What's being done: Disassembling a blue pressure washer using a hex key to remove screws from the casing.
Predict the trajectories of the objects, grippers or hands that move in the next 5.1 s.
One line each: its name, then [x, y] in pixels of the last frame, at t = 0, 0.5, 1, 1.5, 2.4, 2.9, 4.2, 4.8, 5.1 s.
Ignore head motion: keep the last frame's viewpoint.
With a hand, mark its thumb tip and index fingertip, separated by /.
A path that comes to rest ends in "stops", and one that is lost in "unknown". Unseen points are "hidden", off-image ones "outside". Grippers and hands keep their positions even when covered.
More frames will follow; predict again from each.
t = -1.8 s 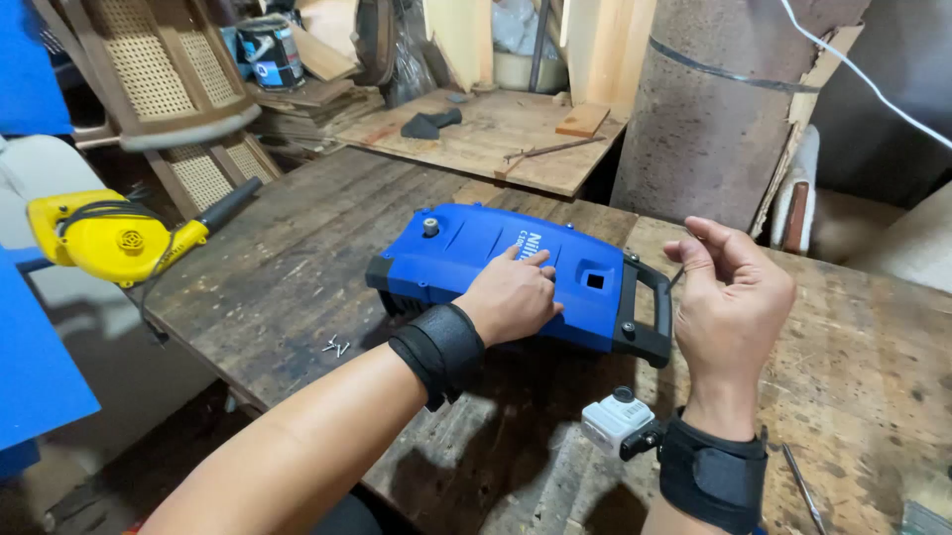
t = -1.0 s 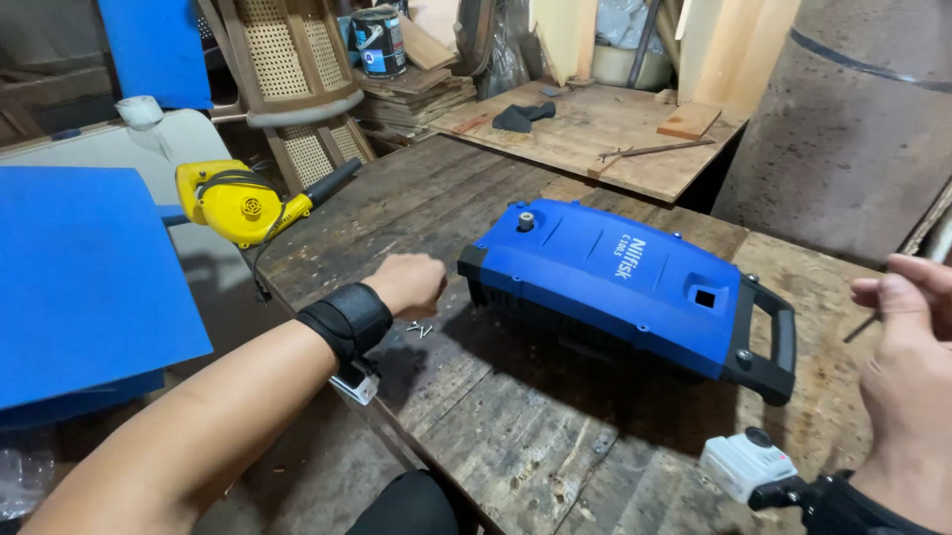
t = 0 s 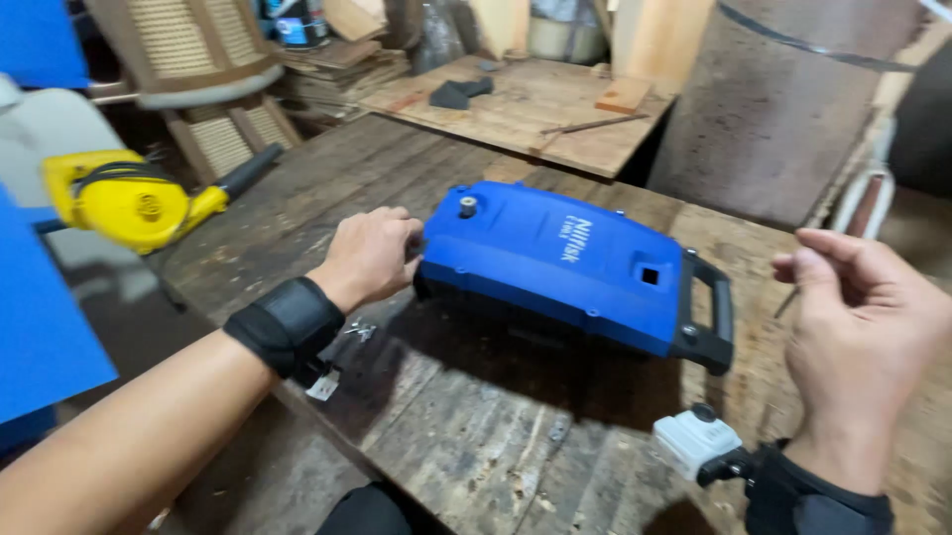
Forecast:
blue pressure washer: [562, 267] [581, 269] [597, 276] [584, 271] [573, 246] [548, 233] [556, 230] [554, 228] [560, 221]
hex key: [787, 302] [921, 344] outside [863, 334] [706, 304] [580, 282] [591, 288] [588, 292] [599, 285]
left hand: [423, 259]/[413, 247] [748, 387]/[742, 363] [700, 435]/[717, 401] [633, 436]/[672, 382] [583, 317]/[590, 265] [579, 301]/[594, 267] [598, 302]/[610, 281] stops
right hand: [808, 249]/[806, 233] outside outside [894, 277]/[895, 272] [725, 293]/[719, 269] [602, 280]/[598, 268] [596, 284]/[601, 273] [603, 285]/[601, 273] [614, 277]/[612, 270]

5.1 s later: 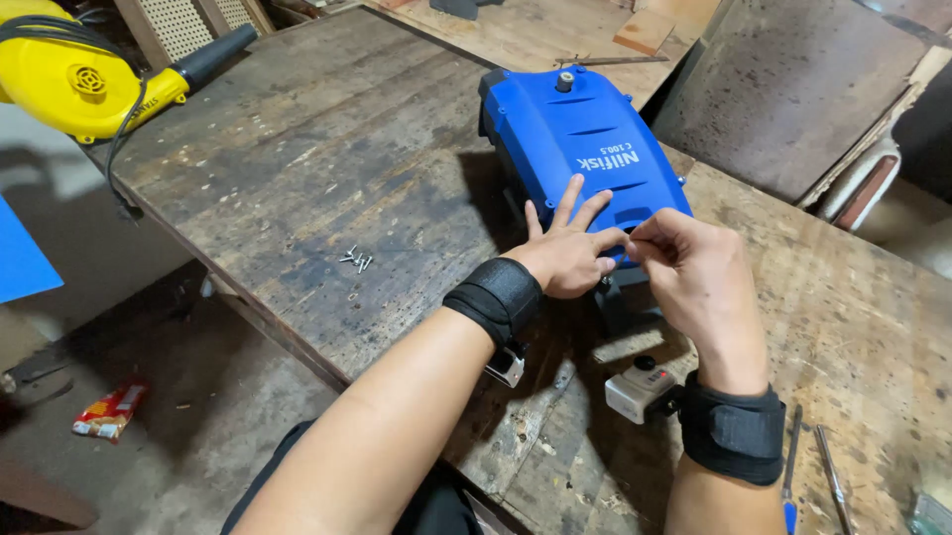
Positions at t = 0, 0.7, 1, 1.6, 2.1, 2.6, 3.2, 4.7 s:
hex key: [620, 253] [589, 255] [574, 256] [576, 242] [570, 233] [562, 233] [563, 231] [572, 240]
left hand: [612, 268]/[624, 248] [575, 257]/[601, 247] [576, 255]/[605, 242] [563, 260]/[592, 242] [561, 270]/[560, 260] [561, 275]/[556, 258] [553, 275]/[548, 264] [565, 276]/[559, 265]
right hand: [639, 246]/[638, 239] [583, 253]/[588, 240] [596, 253]/[575, 226] [597, 227]/[591, 216] [588, 227]/[578, 211] [585, 233]/[574, 225] [588, 218]/[566, 222] [577, 219]/[594, 219]

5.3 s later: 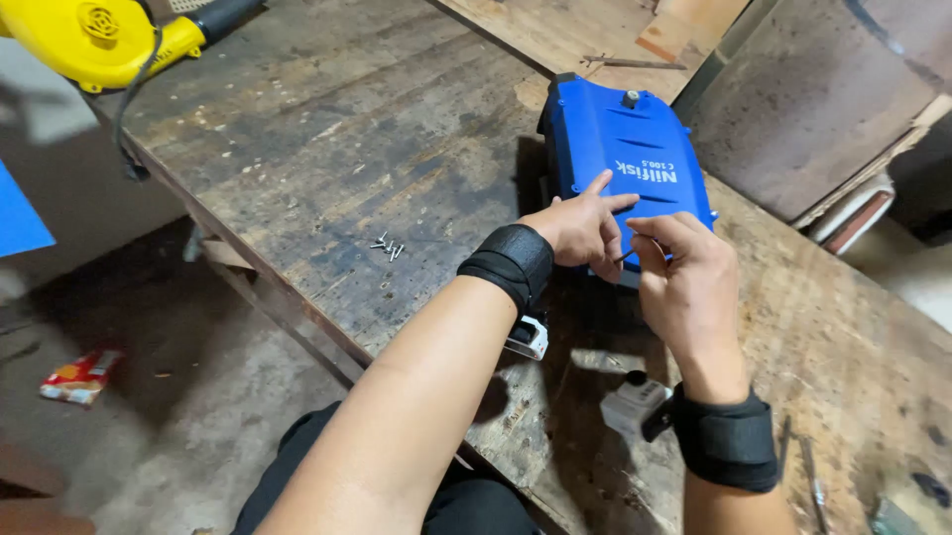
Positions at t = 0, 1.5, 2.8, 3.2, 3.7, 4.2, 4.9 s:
blue pressure washer: [628, 184] [643, 199] [636, 201] [612, 263] [608, 287] [623, 296] [623, 296]
hex key: [625, 256] hidden hidden hidden hidden [642, 434] [638, 434]
left hand: [607, 283]/[610, 266] [609, 304]/[618, 282] [628, 313]/[618, 295] [583, 389]/[579, 372] [576, 445]/[573, 414] [590, 451]/[584, 422] [599, 454]/[586, 427]
right hand: [642, 237]/[635, 224] [668, 272]/[668, 271] [582, 342]/[619, 342] [540, 436]/[577, 436] [541, 502]/[586, 503] [644, 448]/[676, 461] [633, 452]/[644, 444]

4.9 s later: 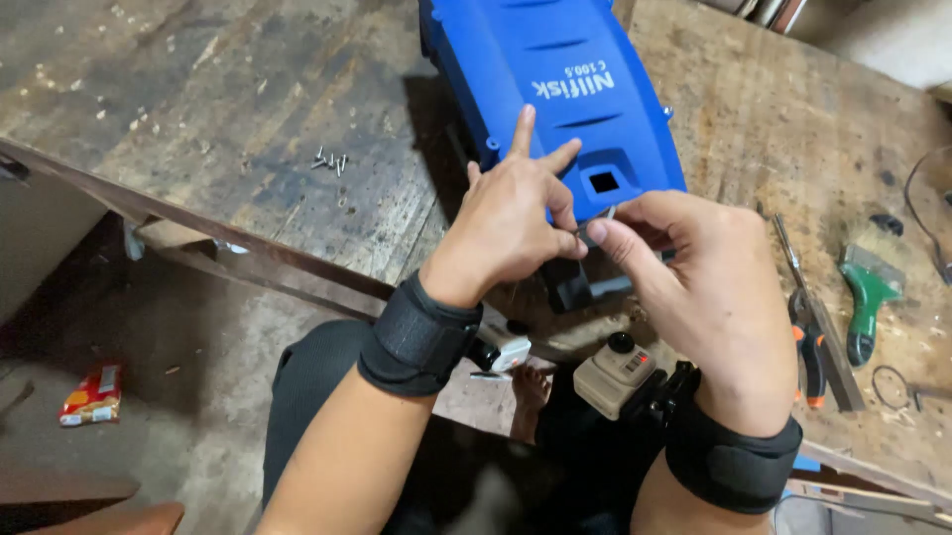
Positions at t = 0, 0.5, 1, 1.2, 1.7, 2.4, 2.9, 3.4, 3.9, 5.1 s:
hex key: [598, 218] [587, 213] [591, 209] [595, 209] [599, 188] [588, 208] [587, 206] [582, 186] [594, 185] [590, 200]
left hand: [575, 259]/[559, 241] [567, 257]/[554, 237] [563, 243]/[571, 233] [576, 234]/[587, 220] [574, 229]/[571, 225] [573, 227]/[572, 225] [569, 231]/[561, 221] [579, 233]/[575, 222] [568, 228]/[580, 207] [576, 232]/[560, 227]
right hand: [597, 234]/[606, 226] [603, 210]/[615, 193] [628, 223]/[614, 194] [642, 227]/[615, 195] [608, 195]/[619, 178] [604, 170]/[629, 183] [593, 175]/[607, 169] [586, 193]/[602, 176] [575, 182]/[609, 189] [606, 195]/[590, 188]

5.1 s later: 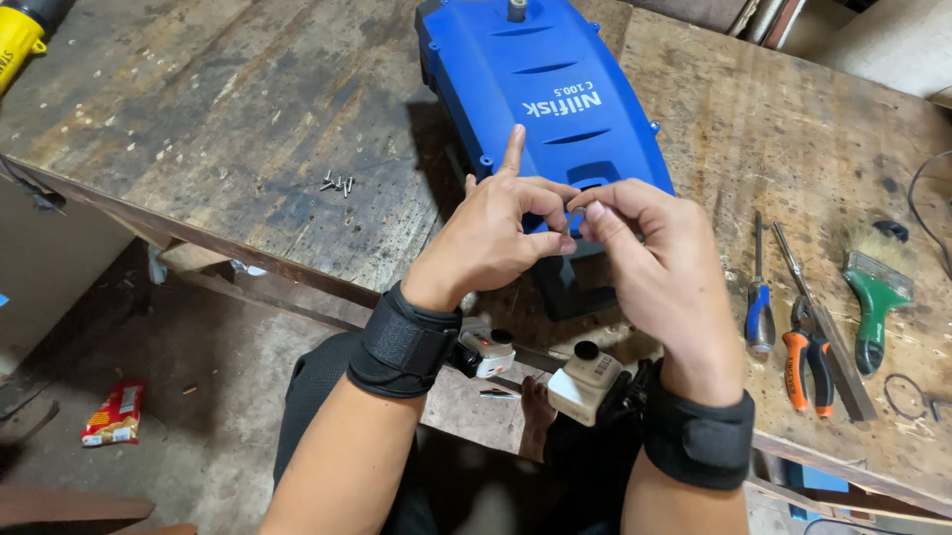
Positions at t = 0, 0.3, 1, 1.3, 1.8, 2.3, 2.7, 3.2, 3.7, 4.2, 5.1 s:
hex key: [574, 217] [568, 220] [579, 198] [565, 207] [560, 212] [567, 218] [573, 222] [579, 217] [572, 223] [571, 228] [573, 212]
right hand: [588, 212]/[574, 206] [576, 192]/[566, 212] [583, 196]/[592, 195] [587, 226]/[561, 197] [579, 226]/[551, 192] [567, 202]/[578, 207] [607, 228]/[576, 193] [620, 214]/[590, 196] [594, 197]/[612, 200] [594, 227]/[563, 204] [578, 216]/[580, 188]

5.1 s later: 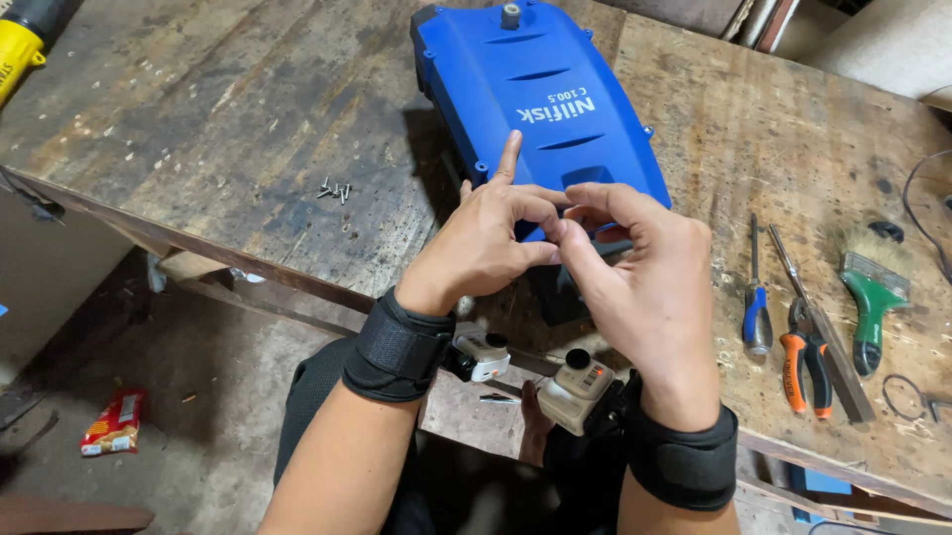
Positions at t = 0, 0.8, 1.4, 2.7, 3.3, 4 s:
hex key: [564, 217] [581, 227] [582, 217] [557, 220] [570, 230] [583, 218]
left hand: [558, 259]/[555, 246] [554, 266]/[544, 255] stops
right hand: [569, 220]/[571, 193] [613, 223]/[599, 197] [602, 228]/[598, 209] [601, 238]/[566, 224] [577, 229]/[579, 205] [619, 207]/[605, 178]

